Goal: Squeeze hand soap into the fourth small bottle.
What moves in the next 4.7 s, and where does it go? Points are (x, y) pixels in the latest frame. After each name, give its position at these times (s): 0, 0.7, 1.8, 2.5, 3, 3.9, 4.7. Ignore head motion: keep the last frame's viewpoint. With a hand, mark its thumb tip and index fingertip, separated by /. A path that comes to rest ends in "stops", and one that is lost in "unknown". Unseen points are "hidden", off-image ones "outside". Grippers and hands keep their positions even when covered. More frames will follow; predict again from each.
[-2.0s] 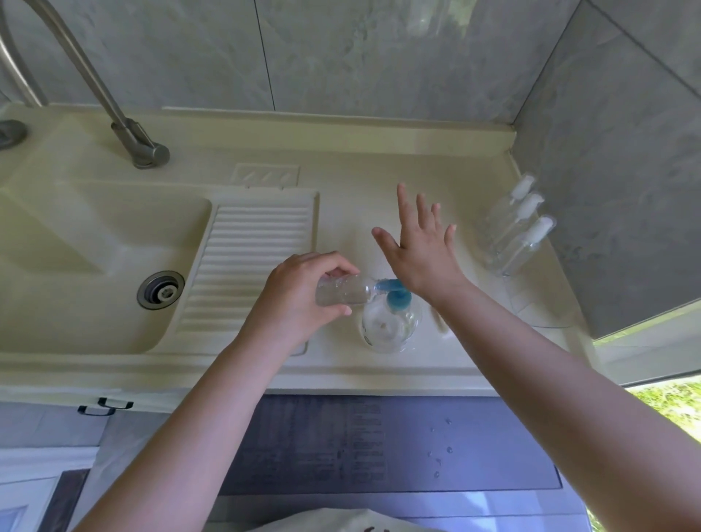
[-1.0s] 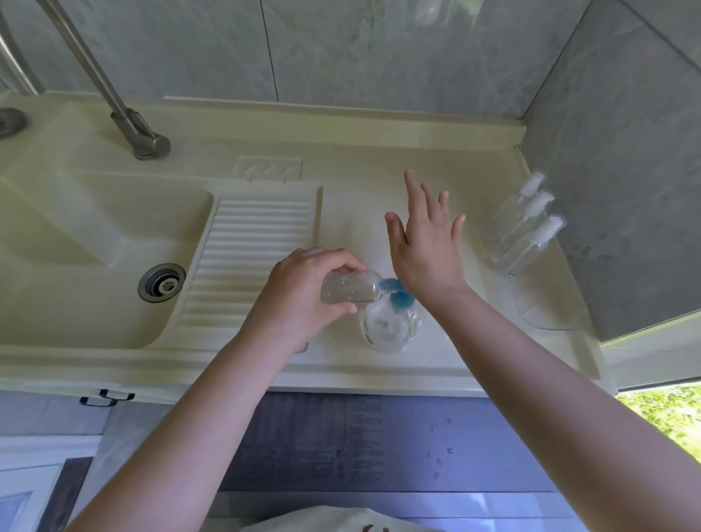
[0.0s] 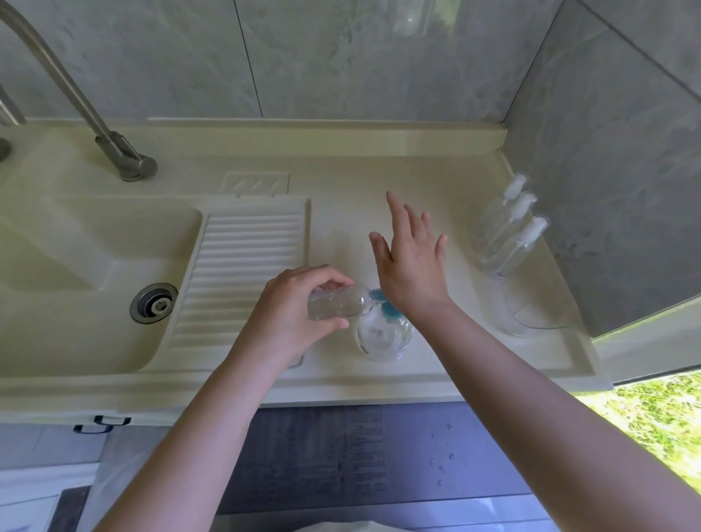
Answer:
right hand: (380, 231)/(394, 195) (379, 236)/(392, 199) (389, 239)/(399, 201) (390, 236)/(405, 196) (396, 252)/(403, 215) (392, 238)/(410, 185) (393, 240)/(405, 190)

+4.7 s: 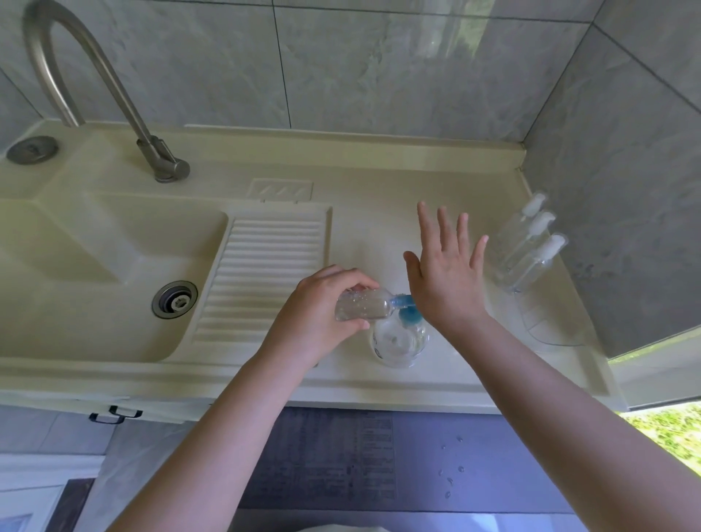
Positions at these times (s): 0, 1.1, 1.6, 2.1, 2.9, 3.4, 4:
right hand: (414, 249)/(428, 202) (415, 250)/(412, 216) (414, 244)/(423, 206) (414, 253)/(417, 218) (413, 245)/(420, 203) (415, 246)/(424, 208) (411, 249)/(418, 211)

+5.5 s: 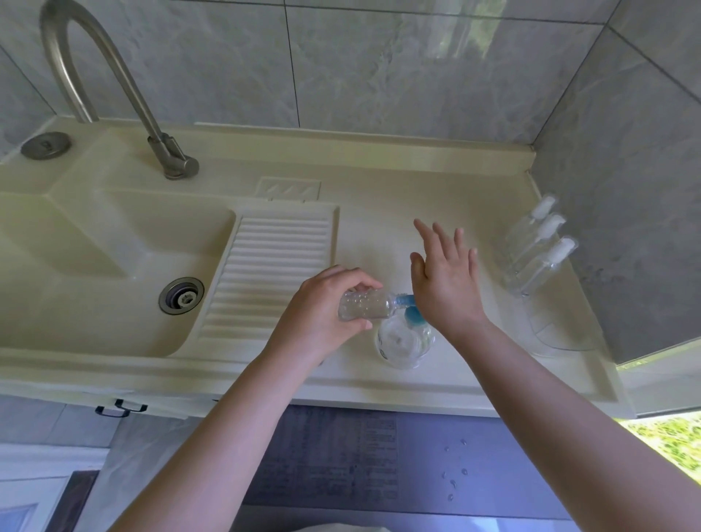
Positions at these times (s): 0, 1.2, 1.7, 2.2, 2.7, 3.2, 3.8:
right hand: (419, 255)/(423, 221) (415, 255)/(421, 219) (419, 255)/(420, 216) (417, 246)/(429, 207) (416, 254)/(421, 217) stops

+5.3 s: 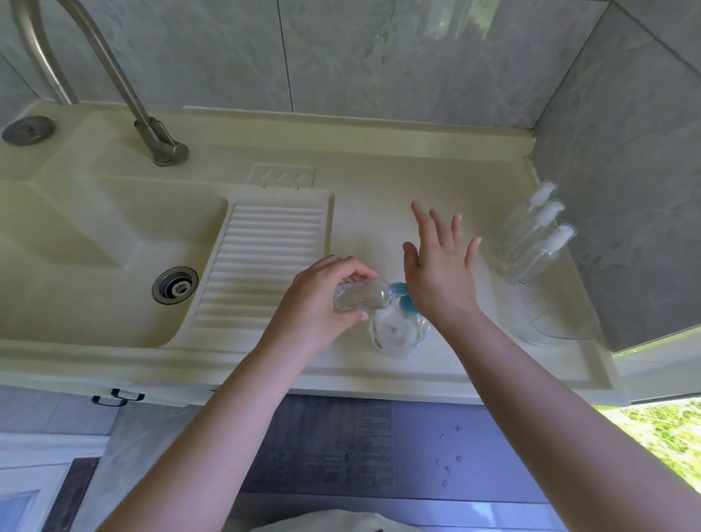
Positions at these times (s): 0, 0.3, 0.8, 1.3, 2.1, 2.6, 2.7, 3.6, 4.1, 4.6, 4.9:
right hand: (413, 241)/(422, 204) (415, 243)/(420, 206) (409, 239)/(422, 201) (415, 246)/(422, 210) (412, 241)/(421, 206) (416, 242)/(417, 208) (416, 240)/(417, 204) (415, 241)/(417, 200) (413, 246)/(417, 214) (400, 244)/(417, 212) (394, 237)/(417, 200)

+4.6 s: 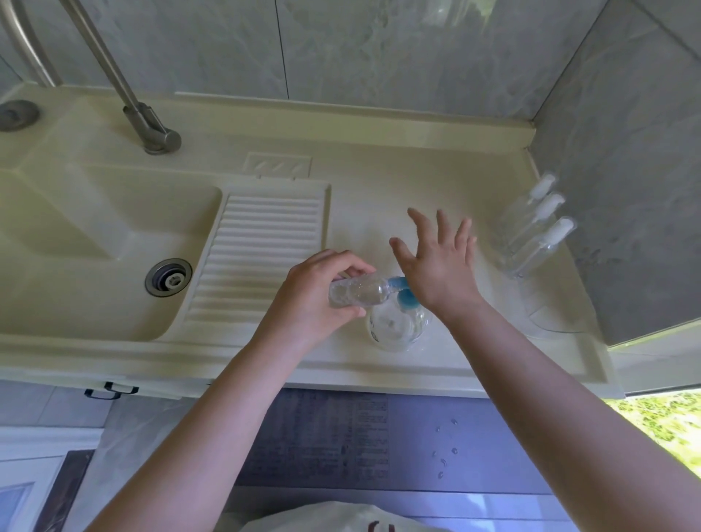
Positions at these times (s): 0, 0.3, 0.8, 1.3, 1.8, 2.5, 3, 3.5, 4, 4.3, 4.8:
right hand: (398, 237)/(416, 204) (393, 229)/(416, 192) (397, 218)/(416, 183) (397, 223)/(410, 196) (398, 217)/(413, 186) (402, 228)/(418, 196) (408, 220)/(418, 183) (407, 229)/(416, 200) (410, 237)/(420, 212) (405, 239)/(415, 219) (401, 231)/(423, 206)

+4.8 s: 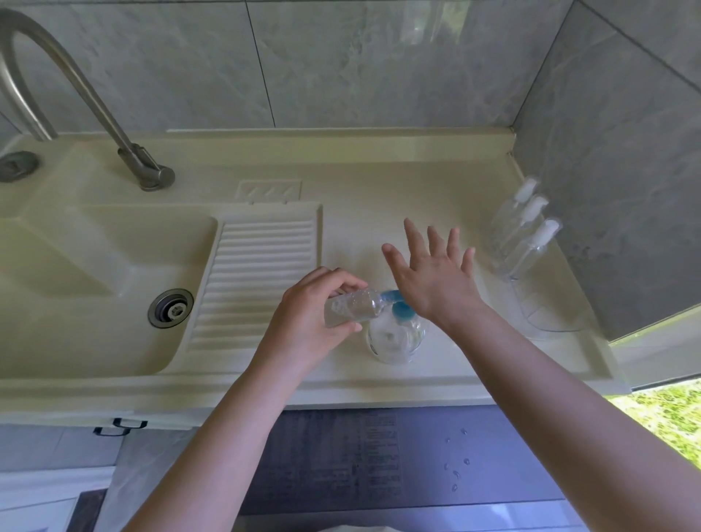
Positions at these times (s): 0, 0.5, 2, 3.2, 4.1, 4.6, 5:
right hand: (390, 246)/(410, 219) (391, 247)/(406, 223) (388, 249)/(404, 221) (390, 247)/(404, 219) (394, 246)/(403, 214) (378, 247)/(413, 203) (383, 243)/(409, 200)

